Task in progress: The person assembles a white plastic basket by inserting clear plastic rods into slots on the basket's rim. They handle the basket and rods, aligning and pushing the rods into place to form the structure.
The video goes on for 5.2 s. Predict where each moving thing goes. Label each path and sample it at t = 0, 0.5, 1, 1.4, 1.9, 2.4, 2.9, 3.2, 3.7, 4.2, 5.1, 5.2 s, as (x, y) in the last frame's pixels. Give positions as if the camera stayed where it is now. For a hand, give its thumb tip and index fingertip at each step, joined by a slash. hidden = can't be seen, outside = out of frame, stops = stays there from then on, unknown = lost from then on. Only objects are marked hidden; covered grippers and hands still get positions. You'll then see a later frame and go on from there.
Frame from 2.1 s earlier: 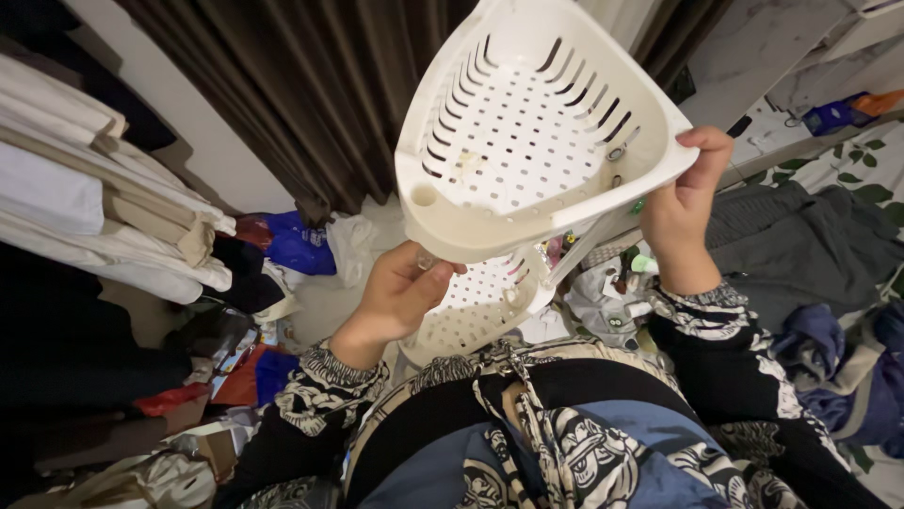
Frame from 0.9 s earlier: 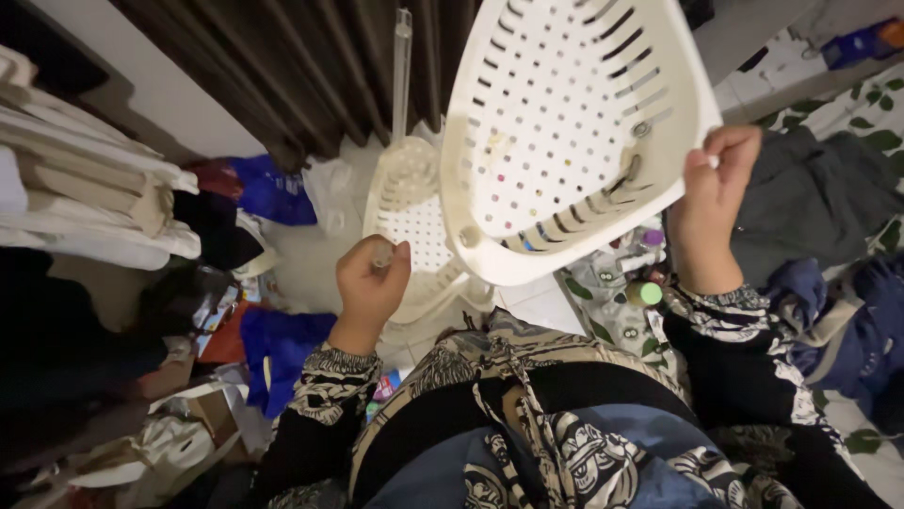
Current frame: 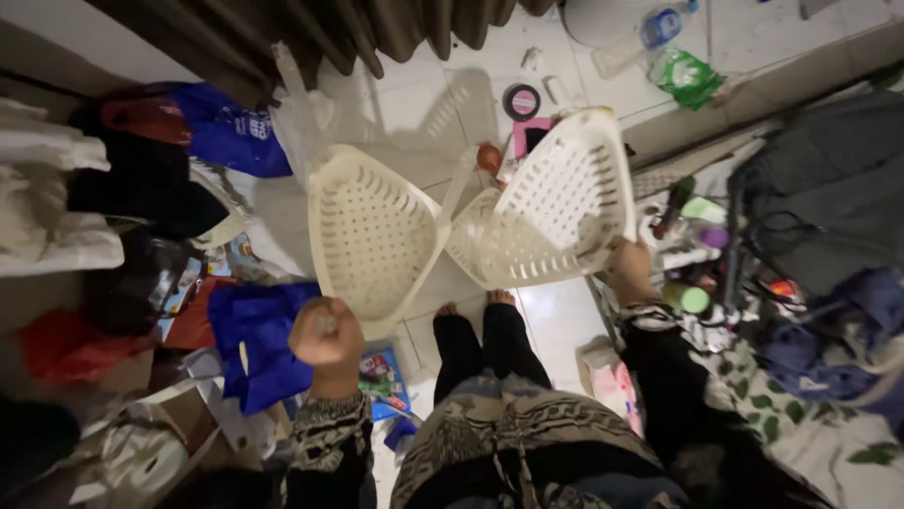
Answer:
white perforated triangular basket: (561, 205) (499, 231) (500, 230) (486, 232) (485, 232) (493, 235) (479, 234) (479, 234) hidden hidden hidden hidden
white tiered basket rack with clear posts: (370, 238) (390, 206) (388, 218) (375, 221) (373, 232) (387, 225) (397, 224) (393, 233) (435, 303) (465, 280) (586, 301) (587, 300)
clear plastic rod: (326, 325) (345, 297) (331, 314) (328, 309) (326, 327) (339, 336) (364, 350) (365, 372) (408, 345) (535, 304) (547, 263) (532, 265)
left hand: (335, 300)/(335, 309) (352, 274)/(352, 291) (335, 301)/(333, 299) (324, 295)/(333, 288) (323, 314)/(320, 315) (340, 326)/(342, 328) (368, 333)/(366, 331) (380, 345)/(372, 353) (441, 382)/(423, 370) (505, 404)/(445, 321) (511, 404)/(453, 321) (510, 392)/(445, 318)
right hand: (617, 237)/(611, 231) (532, 238)/(538, 230) (530, 250)/(535, 244) (459, 290)/(468, 283) (519, 258)/(541, 239) (510, 270)/(513, 270) (483, 227)/(481, 202) (512, 226)/(525, 202) (430, 363)/(404, 348) (487, 406)/(467, 364) (479, 371)/(462, 338) (463, 364)/(453, 339)

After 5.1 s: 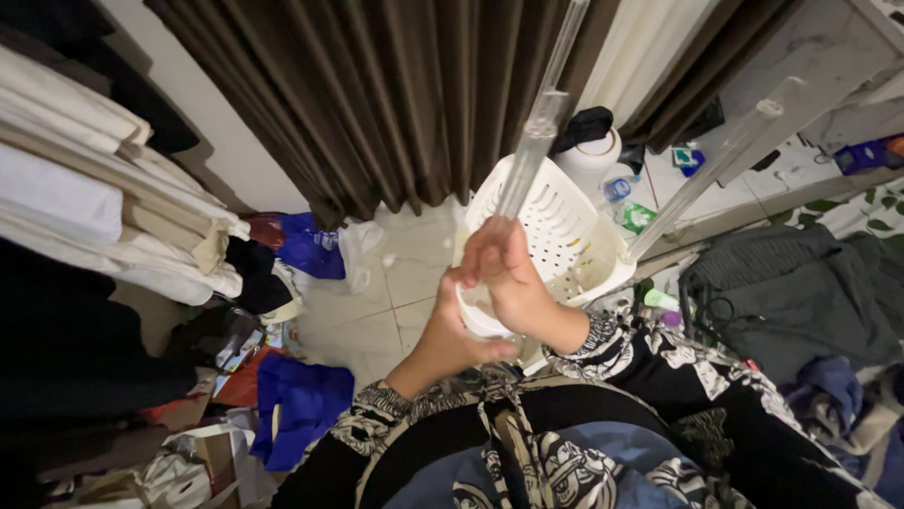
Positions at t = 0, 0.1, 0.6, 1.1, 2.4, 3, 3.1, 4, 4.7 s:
white tiered basket rack with clear posts: (548, 233) (550, 236) (534, 225) (532, 227) (565, 250) (538, 222) (541, 217) (580, 242) (555, 244)
clear plastic rod: (517, 184) (511, 187) (528, 181) (569, 197) (609, 202) (617, 192) (620, 194) (631, 195) (611, 202)
left hand: (514, 344)/(474, 276) (513, 336)/(469, 278) (515, 324)/(473, 282) (506, 341)/(476, 276) (518, 320)/(506, 289) (537, 324)/(494, 258) (534, 325)/(493, 259) (525, 325)/(495, 257) (507, 325)/(490, 279)
right hand: (486, 253)/(478, 243) (477, 251)/(473, 243) (473, 231)/(479, 262) (469, 266)/(493, 286) (517, 278)/(542, 287) (528, 233)/(530, 279) (526, 235)/(528, 280) (523, 247)/(540, 285) (508, 256)/(538, 283)

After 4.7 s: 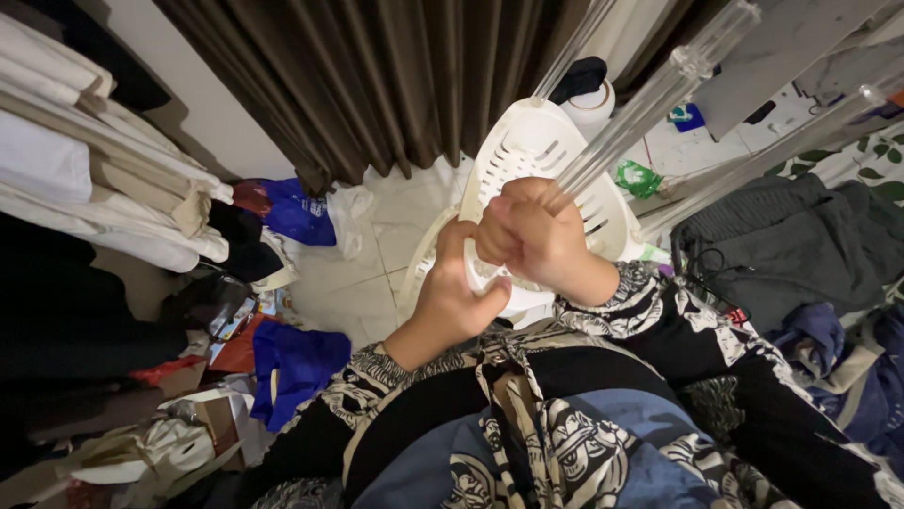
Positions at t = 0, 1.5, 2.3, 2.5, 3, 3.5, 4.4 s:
white tiered basket rack with clear posts: (551, 191) (552, 209) (525, 218) (509, 215) (477, 173) (475, 170) (479, 177)
clear plastic rod: (614, 139) (622, 172) (604, 122) (550, 100) (528, 97) (523, 72) (447, 69)
left hand: (502, 281)/(482, 233) (500, 288)/(489, 236) (518, 260)/(482, 200) (505, 229)/(472, 188) (503, 182)/(453, 150) (492, 198)/(453, 163) (440, 195)/(417, 170)
right hand: (501, 207)/(534, 234) (508, 252)/(536, 262) (528, 184)/(555, 200) (496, 112)/(524, 152) (495, 47)/(510, 91) (485, 60)/(505, 103) (517, 88)/(508, 52)

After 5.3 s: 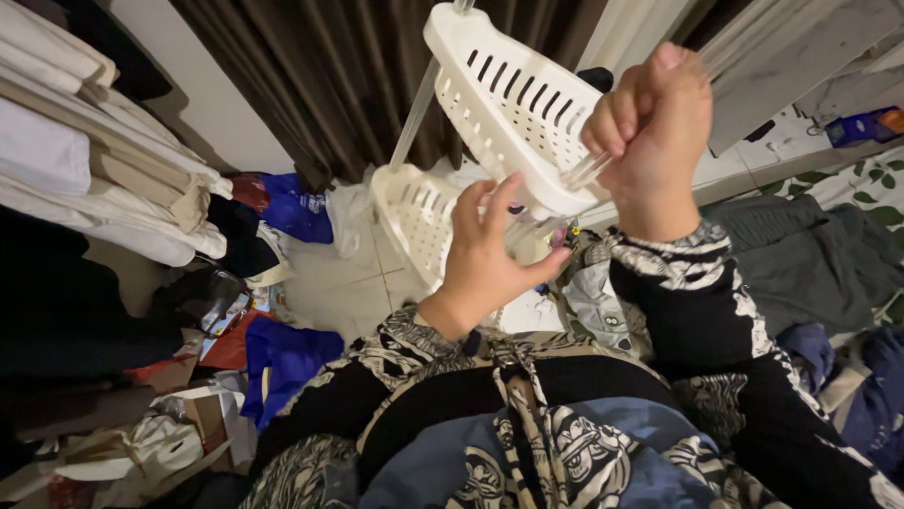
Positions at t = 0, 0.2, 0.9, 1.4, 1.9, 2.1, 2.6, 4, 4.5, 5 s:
white tiered basket rack with clear posts: (520, 120) (538, 128) (530, 148) (502, 168) (480, 178) (471, 182) (485, 178) (448, 177) (465, 169) (475, 173)
clear plastic rod: (692, 92) (672, 98) (692, 103) (696, 121) (681, 108) (673, 102) (666, 114) (654, 112) (658, 109) (651, 122)
left hand: (558, 260)/(511, 185) (570, 228)/(513, 142) (566, 225)/(523, 157) (553, 293)/(526, 217) (570, 297)/(515, 244) (567, 287)/(505, 251) (555, 294)/(506, 243) (569, 261)/(519, 243) (564, 269)/(511, 228) (560, 288)/(506, 235)
right hand: (675, 51)/(657, 107) (649, 73)/(633, 123) (647, 95)/(641, 136) (686, 121)/(671, 176) (656, 91)/(664, 185) (635, 83)/(653, 166) (605, 114)/(636, 188) (604, 105)/(606, 166) (602, 113)/(630, 171) (587, 156)/(620, 197)

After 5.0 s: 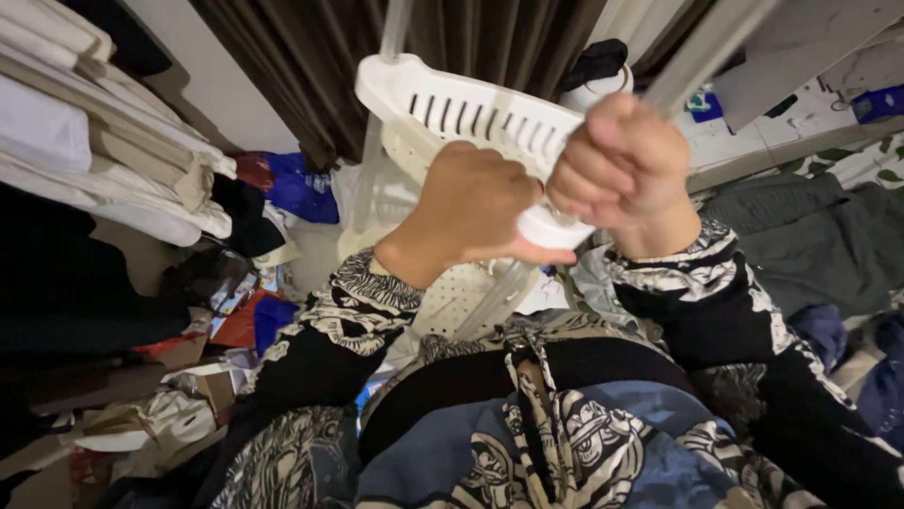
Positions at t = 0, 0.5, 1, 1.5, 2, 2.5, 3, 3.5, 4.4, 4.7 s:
white tiered basket rack with clear posts: (480, 141) (518, 143) (500, 145) (537, 166) (518, 156) (523, 162) (476, 177) (492, 182) (495, 186) (513, 183)
clear plastic rod: (675, 85) (704, 99) (739, 106) (804, 228) (773, 163) (790, 208) (749, 143) (725, 104) (749, 123) (772, 141)
left hand: (566, 267)/(511, 210) (561, 278)/(526, 214) (601, 299)/(553, 230) (583, 346)/(548, 272) (599, 317)/(560, 244) (608, 331)/(574, 256) (538, 300)/(506, 246) (530, 304)/(478, 255) (514, 326)/(460, 267) (467, 312)/(451, 249)
right hand: (603, 122)/(636, 169) (594, 144)/(639, 191) (685, 139)/(713, 212) (726, 259)/(740, 286) (721, 155)/(738, 236) (749, 215)/(762, 249) outside (691, 105)/(682, 126) (727, 101)/(695, 90) (748, 115)/(723, 105)

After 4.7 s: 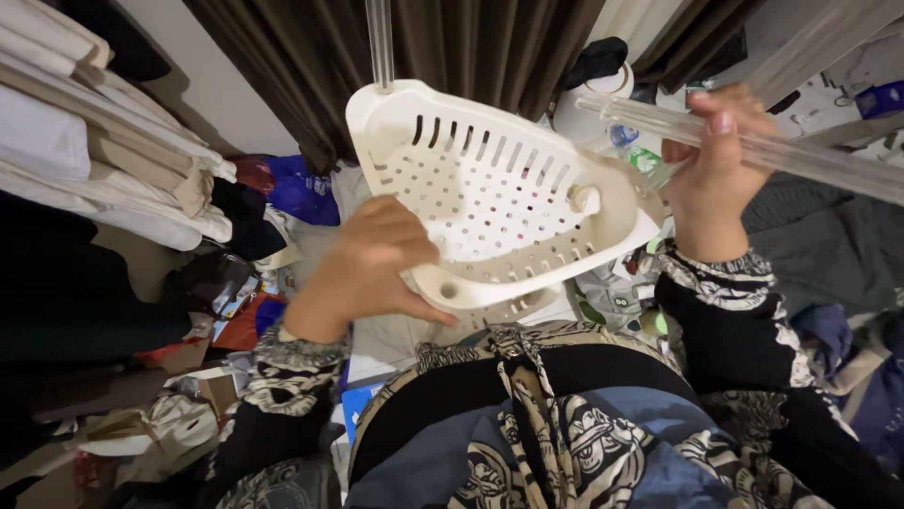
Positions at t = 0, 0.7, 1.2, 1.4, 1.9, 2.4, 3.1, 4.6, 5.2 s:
white tiered basket rack with clear posts: (494, 195) (464, 143) (467, 151) (473, 156) (511, 182) (494, 186) (489, 204) (550, 210) (555, 199)
clear plastic rod: (749, 146) (687, 179) (715, 161) (666, 126) (535, 158) (497, 215) (503, 215) (417, 168) (454, 182)
left hand: (454, 325)/(435, 263) (573, 269)/(544, 209) (530, 240)/(492, 216) (524, 246)/(492, 217) (526, 292)/(504, 250) (520, 310)/(493, 265) (515, 314)/(490, 264) (478, 211)/(433, 182) (498, 220)/(489, 176)
right hand: (723, 120)/(699, 111) (611, 114)/(598, 103) (691, 133)/(688, 119) (644, 144)/(654, 95) (547, 184)/(531, 151) (543, 223)/(516, 200) (556, 219)/(523, 201) (564, 167)/(541, 201) (549, 168)/(554, 198)

